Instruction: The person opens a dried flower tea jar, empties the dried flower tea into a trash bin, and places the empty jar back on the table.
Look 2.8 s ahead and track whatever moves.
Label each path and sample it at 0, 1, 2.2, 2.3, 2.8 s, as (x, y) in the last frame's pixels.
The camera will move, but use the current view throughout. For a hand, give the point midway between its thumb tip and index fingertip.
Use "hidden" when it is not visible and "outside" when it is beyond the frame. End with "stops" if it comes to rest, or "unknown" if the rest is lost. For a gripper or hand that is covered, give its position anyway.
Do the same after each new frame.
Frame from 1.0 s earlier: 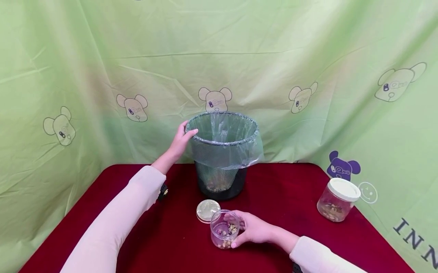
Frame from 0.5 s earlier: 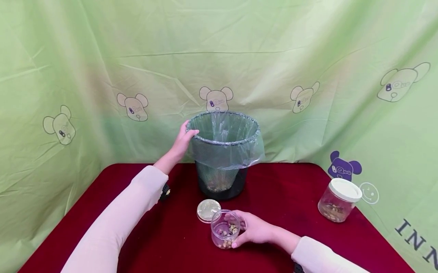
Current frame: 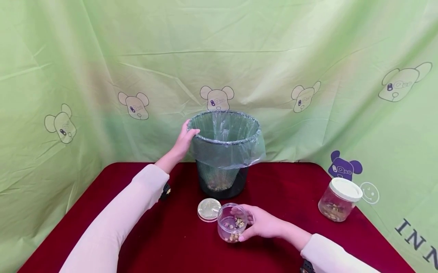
small clear plastic jar: (232, 223) (264, 187) (284, 128) (282, 124) (272, 108)
right hand: (239, 225) (271, 190) (291, 132) (290, 127) (279, 114)

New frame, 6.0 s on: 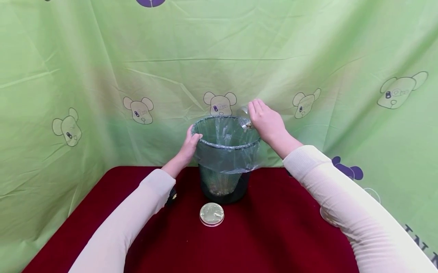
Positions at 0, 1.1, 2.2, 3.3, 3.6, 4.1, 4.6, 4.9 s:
small clear plastic jar: (249, 117) (247, 116) (242, 115) (238, 115) (237, 114) (237, 115) (239, 115) (241, 113)
right hand: (261, 108) (255, 106) (242, 108) (234, 117) (234, 117) (236, 118) stops

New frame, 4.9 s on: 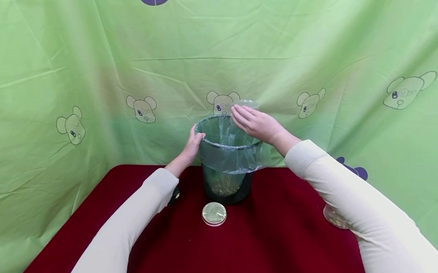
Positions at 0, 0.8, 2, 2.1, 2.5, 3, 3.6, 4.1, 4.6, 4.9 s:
small clear plastic jar: (245, 113) (255, 110) (281, 113) (283, 115) (288, 123) (291, 137) (292, 153) (290, 164) (289, 171) (289, 174)
right hand: (242, 116) (260, 102) (288, 115) (289, 117) (293, 125) (297, 140) (298, 156) (296, 167) (293, 178) (293, 181)

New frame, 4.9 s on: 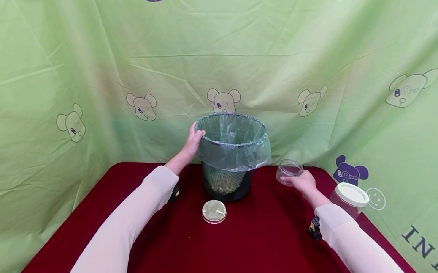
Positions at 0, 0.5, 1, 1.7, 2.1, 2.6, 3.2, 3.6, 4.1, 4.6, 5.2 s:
small clear plastic jar: (289, 172) (289, 178) (286, 179) (284, 182) stops
right hand: (293, 180) (294, 185) (293, 186) (293, 186) (289, 188) (286, 186) (303, 168) (326, 155) (357, 160) (370, 182) (353, 198)

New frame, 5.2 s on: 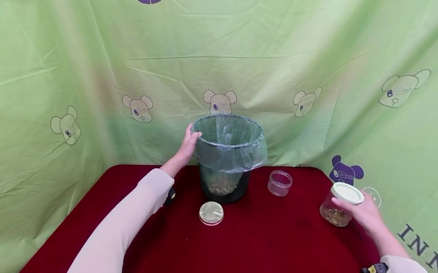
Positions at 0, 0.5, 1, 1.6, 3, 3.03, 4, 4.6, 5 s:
tall clear jar with white lid: (341, 205) (341, 205) (341, 204) (328, 203) (281, 205) (279, 205) (250, 213) (245, 220) (244, 221)
left hand: (199, 127) (199, 127) (199, 127) (195, 126) (193, 162) (194, 163) (235, 197) (245, 207) (249, 213)
right hand: (349, 197) (344, 204) (346, 204) (333, 202) (284, 204) (283, 204) (253, 213) (247, 219) (246, 222)

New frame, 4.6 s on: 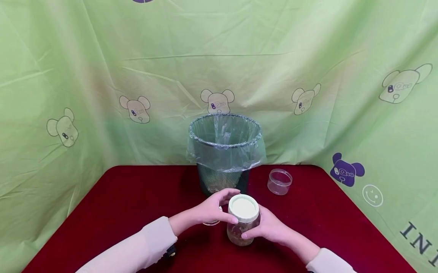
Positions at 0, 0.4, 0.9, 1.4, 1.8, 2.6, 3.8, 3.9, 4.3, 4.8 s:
left hand: (244, 207) (248, 213) (249, 213) (250, 213) (250, 212) (246, 213) stops

